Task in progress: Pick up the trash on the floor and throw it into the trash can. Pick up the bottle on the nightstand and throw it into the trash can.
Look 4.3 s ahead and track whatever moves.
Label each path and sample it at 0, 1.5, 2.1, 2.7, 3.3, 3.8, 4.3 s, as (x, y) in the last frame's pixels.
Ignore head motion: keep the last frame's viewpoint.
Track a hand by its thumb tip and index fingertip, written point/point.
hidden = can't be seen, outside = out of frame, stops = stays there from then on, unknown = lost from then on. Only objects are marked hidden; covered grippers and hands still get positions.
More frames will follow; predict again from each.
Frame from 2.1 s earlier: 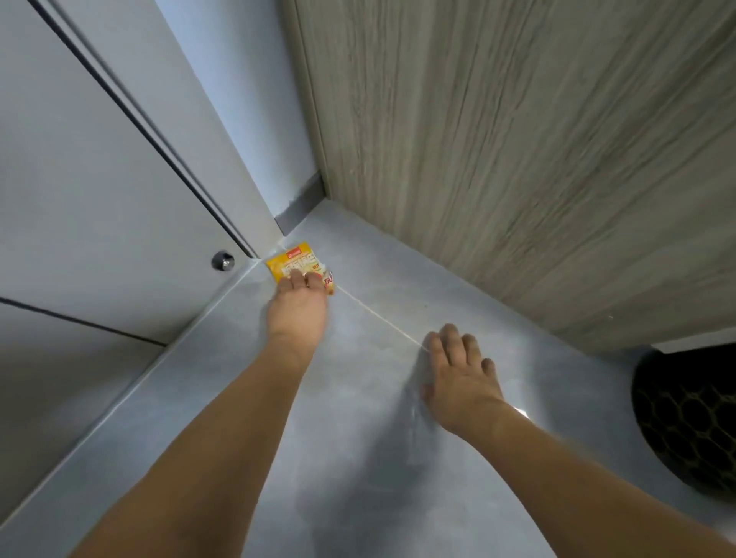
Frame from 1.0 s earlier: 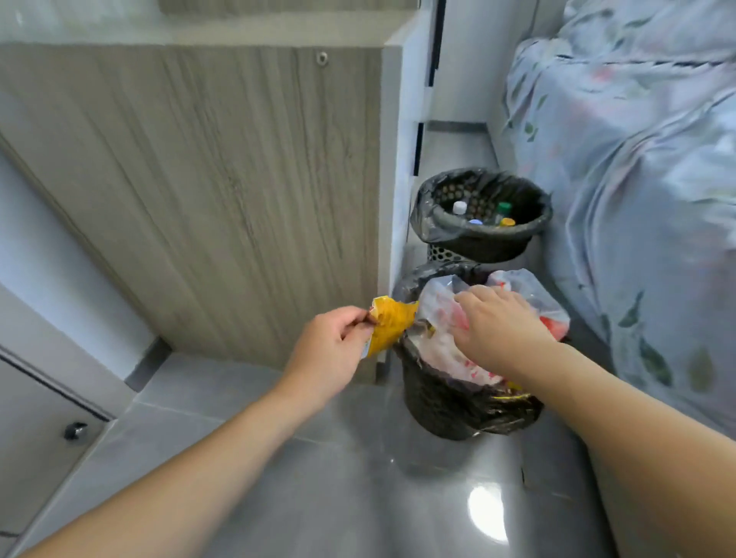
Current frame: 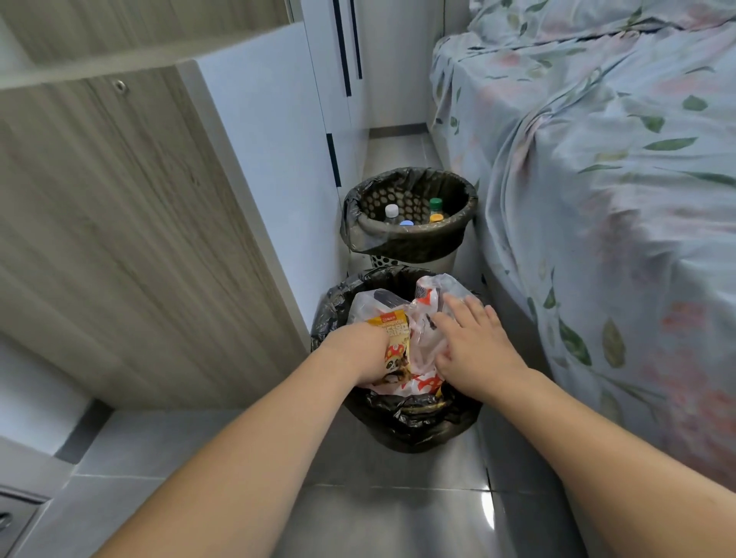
yellow snack wrapper: (393, 343) outside hidden hidden hidden hidden hidden
left hand: (376, 354)/(377, 357) outside unknown
right hand: (442, 342)/(430, 303) outside unknown

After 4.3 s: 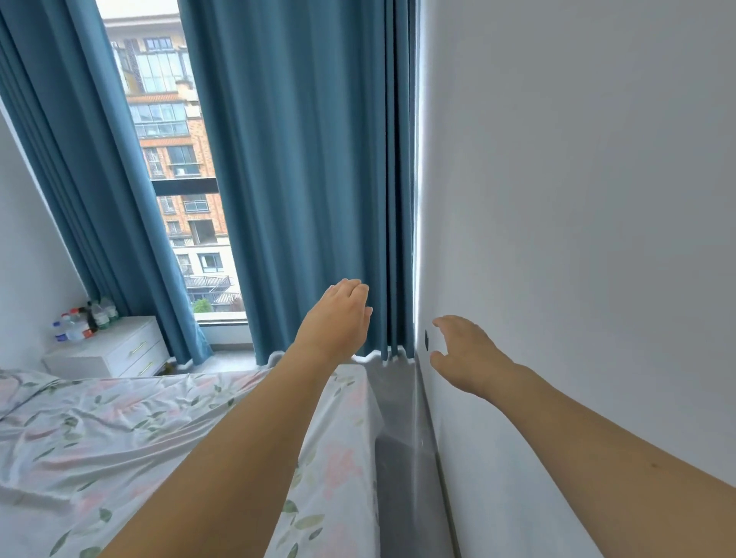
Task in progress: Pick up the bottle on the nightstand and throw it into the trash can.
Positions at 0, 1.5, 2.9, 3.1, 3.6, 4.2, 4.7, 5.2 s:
left hand: (367, 303)/(363, 291) (364, 197)/(361, 194) (219, 218)/(210, 216) (193, 223)/(183, 222) (129, 234)/(119, 235) (69, 249)/(58, 250) (56, 295)/(46, 299) (67, 316)/(62, 320)
right hand: (436, 348)/(435, 319) (389, 206)/(390, 199) (245, 213)/(237, 210) (221, 219)/(212, 217) (163, 228)/(154, 228) (97, 243)/(87, 242) (77, 286)/(70, 289) (72, 313)/(69, 313)

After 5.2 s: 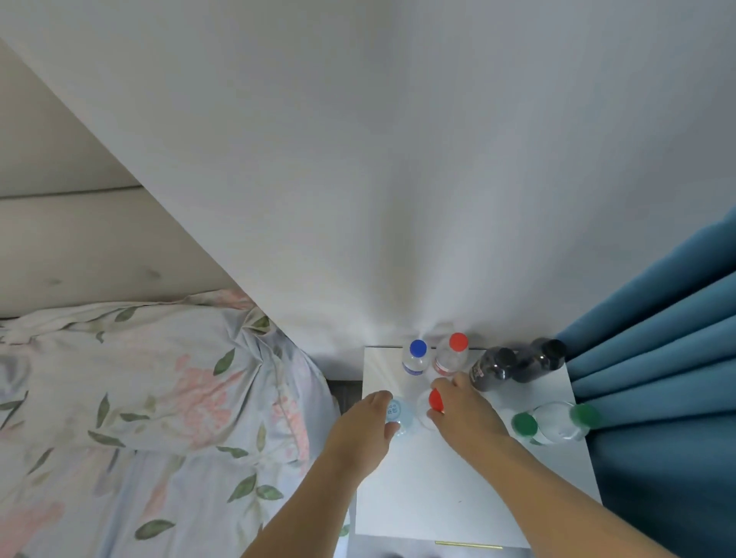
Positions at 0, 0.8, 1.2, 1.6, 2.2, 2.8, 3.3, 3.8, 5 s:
clear bottle with light blue cap: (399, 415) outside hidden hidden hidden hidden hidden hidden hidden
water bottle with red cap and red label: (430, 406) (160, 526) hidden hidden hidden hidden hidden hidden hidden
left hand: (397, 416)/(390, 396) outside unknown
right hand: (427, 405)/(434, 383) outside unknown

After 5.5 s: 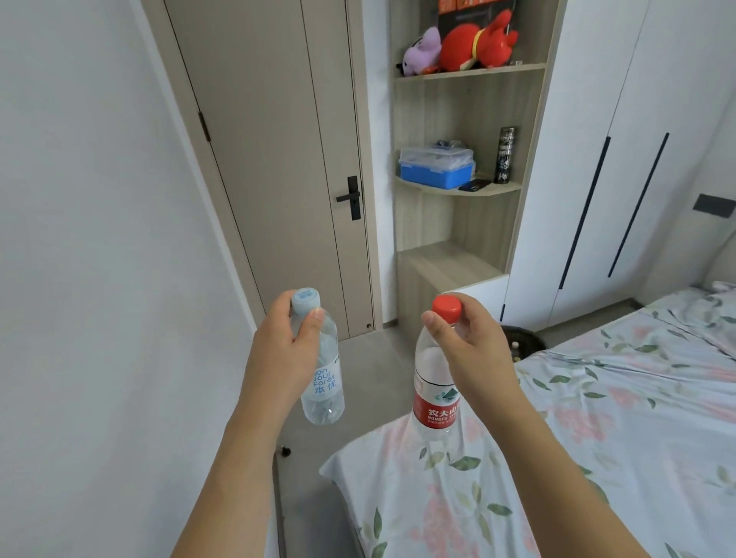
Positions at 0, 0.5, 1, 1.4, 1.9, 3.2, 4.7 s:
clear bottle with light blue cap: (319, 360) (307, 220) (310, 199) (313, 174) (374, 171) (531, 269) (526, 341)
water bottle with red cap and red label: (437, 372) (364, 233) (347, 200) (344, 181) (403, 188) (535, 292) (519, 350)
left hand: (315, 308)/(316, 297) (311, 203)/(312, 198) (314, 189)/(314, 186) (323, 173)/(324, 170) (394, 178)/(394, 175) (528, 276)/(529, 275) (521, 344)/(529, 345)
right hand: (426, 311)/(432, 307) (365, 208)/(368, 208) (353, 183)/(356, 181) (353, 170)/(356, 169) (421, 180)/(425, 180) (536, 295)/(541, 295) (521, 354)/(522, 352)

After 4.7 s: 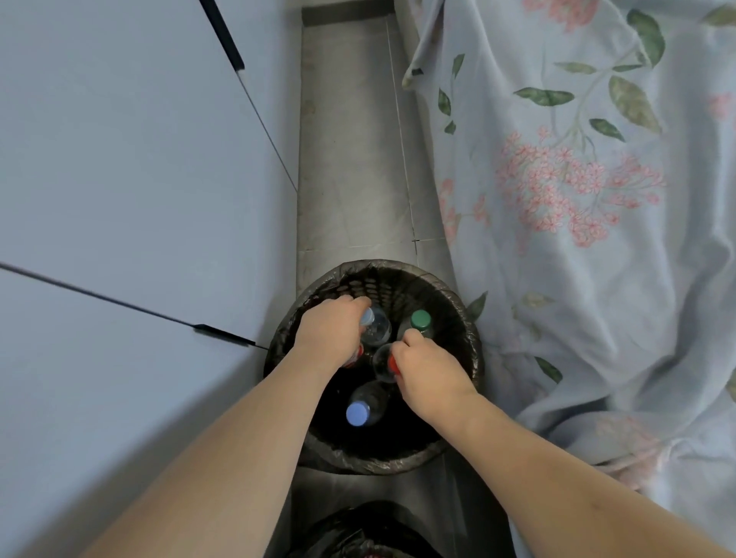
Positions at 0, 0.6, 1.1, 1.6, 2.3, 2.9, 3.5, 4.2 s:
water bottle with red cap and red label: (386, 362) (382, 364) (395, 377) (395, 377) hidden hidden hidden hidden
left hand: (356, 328)/(365, 302) (362, 325)/(368, 303) (377, 274)/(370, 249) unknown
right hand: (404, 370)/(393, 353) (395, 372)/(388, 346) (417, 312)/(421, 250) unknown

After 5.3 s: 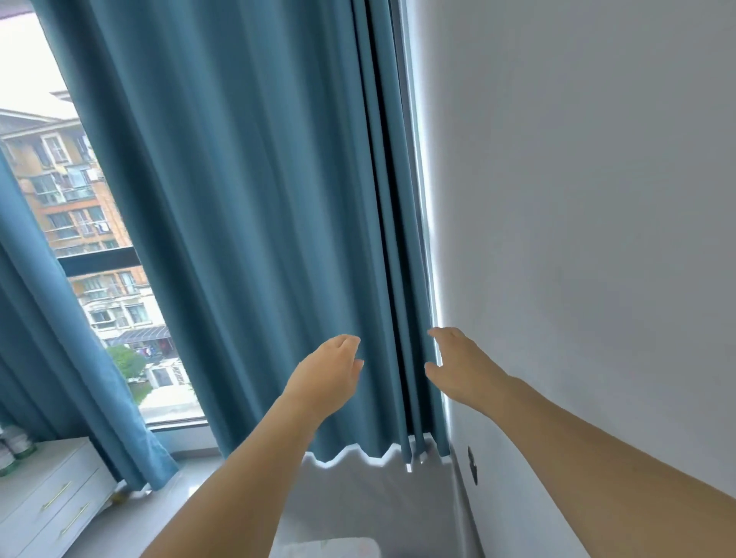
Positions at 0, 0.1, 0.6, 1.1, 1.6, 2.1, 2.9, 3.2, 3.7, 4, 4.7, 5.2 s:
clear bottle with green cap: (3, 458) (3, 458) (3, 458) (3, 458) (3, 458) (3, 458) (3, 458) (3, 458) (3, 458) outside outside outside
clear bottle with green cap: (17, 442) (17, 442) (17, 442) (17, 442) (17, 442) (17, 442) (17, 442) (17, 442) (17, 442) (14, 443) outside outside
left hand: (357, 355)/(354, 338) (346, 328)/(343, 317) (335, 279)/(332, 271) (297, 275)/(294, 272) (196, 303)/(189, 305) (59, 354)/(42, 357) outside outside outside outside outside outside
right hand: (434, 358)/(431, 330) (424, 328)/(422, 305) (375, 281)/(375, 267) (322, 278)/(320, 272) (227, 292)/(218, 291) (108, 333)/(94, 333) (16, 352)/(10, 357) (4, 369)/outside outside outside outside outside

